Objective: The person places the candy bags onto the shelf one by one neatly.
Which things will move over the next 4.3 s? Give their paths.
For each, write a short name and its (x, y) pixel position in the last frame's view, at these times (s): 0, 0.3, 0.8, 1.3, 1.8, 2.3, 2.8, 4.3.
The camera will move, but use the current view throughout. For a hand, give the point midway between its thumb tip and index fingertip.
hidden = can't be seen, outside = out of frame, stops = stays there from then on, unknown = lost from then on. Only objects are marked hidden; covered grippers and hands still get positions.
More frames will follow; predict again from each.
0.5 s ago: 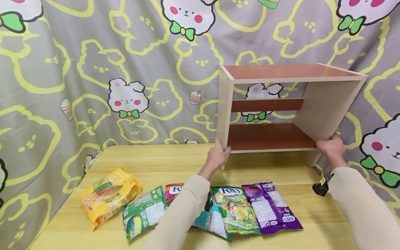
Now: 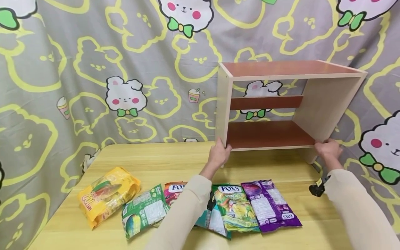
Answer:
small wooden shelf: (280, 112) (280, 112) (280, 112) (281, 112) (280, 112) (278, 112) (268, 112) (213, 112)
left hand: (226, 142) (227, 144) (225, 144) (225, 144) (226, 145) (223, 147) (215, 148) (165, 149)
right hand: (325, 144) (324, 144) (324, 144) (324, 144) (324, 144) (322, 146) (313, 146) (261, 148)

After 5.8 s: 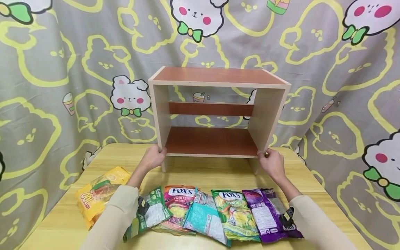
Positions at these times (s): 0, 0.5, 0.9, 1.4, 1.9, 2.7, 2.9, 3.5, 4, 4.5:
right hand: (261, 154) (261, 154) (260, 154) (260, 154) (260, 154) (260, 155) (261, 155) (264, 168) (269, 189) (270, 199)

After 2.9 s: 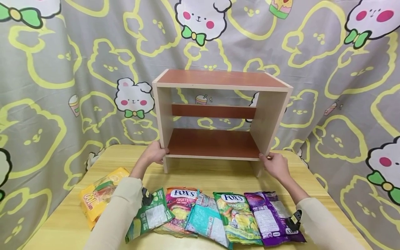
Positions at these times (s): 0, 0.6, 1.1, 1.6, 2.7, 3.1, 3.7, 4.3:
purple Fox's berries candy bag: (273, 217) (273, 217) (273, 217) (272, 218) (273, 201) stops
right hand: (263, 158) (267, 171) (271, 192) (272, 203) (275, 187) stops

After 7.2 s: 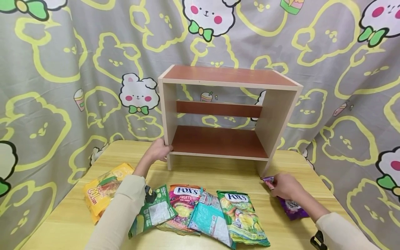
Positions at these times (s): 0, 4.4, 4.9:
right hand: (276, 193) (283, 192) (285, 193)

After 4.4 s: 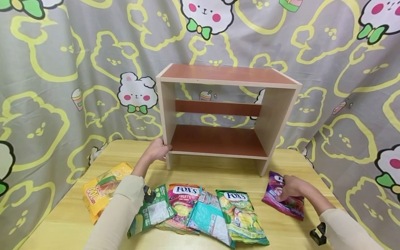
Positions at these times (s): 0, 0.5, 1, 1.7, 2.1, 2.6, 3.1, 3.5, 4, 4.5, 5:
purple Fox's berries candy bag: (283, 197) (288, 195) (288, 195) (288, 194) (289, 192) (288, 188) (287, 186) (286, 189) (278, 187) (265, 170) (258, 136)
right hand: (282, 191) (284, 191) (292, 188) (295, 190) (295, 189) (296, 186) (296, 182) (294, 183) (282, 181) (270, 164) (262, 126)

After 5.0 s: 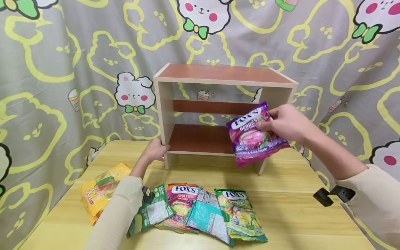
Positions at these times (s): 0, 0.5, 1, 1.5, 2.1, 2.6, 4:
purple Fox's berries candy bag: (256, 135) (255, 93) (250, 77) (248, 76) (244, 73) (241, 72) (216, 70)
right hand: (260, 125) (261, 83) (263, 65) (258, 63) (259, 70) (255, 72) (212, 83)

